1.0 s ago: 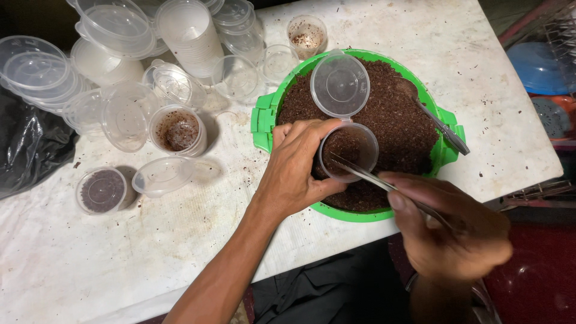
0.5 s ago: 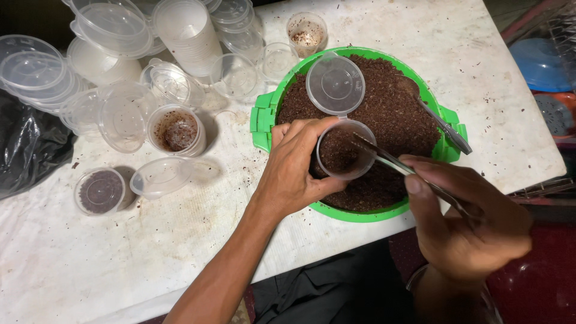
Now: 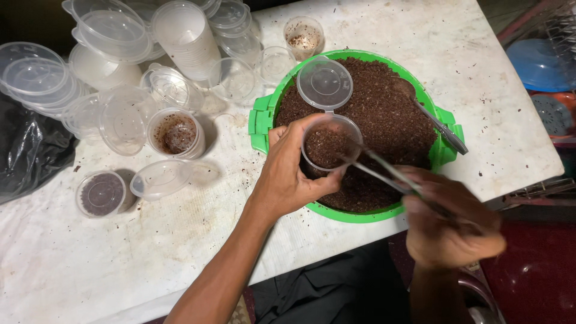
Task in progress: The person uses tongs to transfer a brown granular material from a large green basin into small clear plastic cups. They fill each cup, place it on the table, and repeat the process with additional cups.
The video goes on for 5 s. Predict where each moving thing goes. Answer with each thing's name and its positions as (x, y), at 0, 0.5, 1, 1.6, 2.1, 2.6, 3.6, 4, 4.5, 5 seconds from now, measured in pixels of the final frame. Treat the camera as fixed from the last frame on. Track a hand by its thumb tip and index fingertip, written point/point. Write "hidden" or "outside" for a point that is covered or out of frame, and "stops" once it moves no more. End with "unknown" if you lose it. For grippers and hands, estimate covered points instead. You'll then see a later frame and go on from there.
clear plastic cup with hinged lid and brown granules: (330, 143) (329, 143) (303, 135) (317, 144) (323, 148) (335, 160) (329, 153) (286, 124) stops
long metal tongs: (407, 186) (401, 188) (417, 204) (400, 204) (434, 200) (411, 200) (395, 191) (400, 187) (336, 192) (347, 189)
left hand: (342, 173)/(331, 119) (339, 172)/(328, 118) (333, 159)/(303, 110) (346, 171)/(323, 119) (349, 176)/(328, 122) (358, 186)/(344, 132) (351, 186)/(335, 126) (318, 145)/(281, 95) stops
right hand: (410, 193)/(421, 187) (405, 193)/(414, 187) (420, 200)/(428, 199) (399, 203)/(406, 199) (442, 184)/(441, 194) (405, 202)/(421, 197) (394, 192)/(400, 187) (402, 189)/(409, 182) (333, 198)/(340, 187) (351, 189)/(353, 183)

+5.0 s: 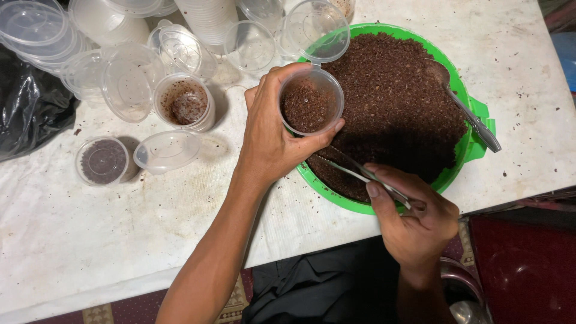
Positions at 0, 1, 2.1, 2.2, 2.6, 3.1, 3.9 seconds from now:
clear plastic cup with hinged lid and brown granules: (311, 102) (359, 144) (360, 145) (361, 146) (360, 148) (362, 152) (360, 148)
long metal tongs: (369, 179) (447, 200) (426, 200) (432, 194) (413, 200) (437, 185) (433, 169)
left hand: (342, 128)/(309, 68) (381, 173)/(371, 112) (379, 173)/(369, 115) (380, 174)/(371, 116) (376, 177)/(371, 119) (374, 173)/(374, 121) (376, 176)/(370, 118)
right hand: (373, 180)/(376, 173) (471, 204)/(493, 223) (427, 194)/(441, 191) (437, 190)/(443, 186) (410, 200)/(422, 193) (436, 194)/(428, 171) (422, 166)/(418, 151)

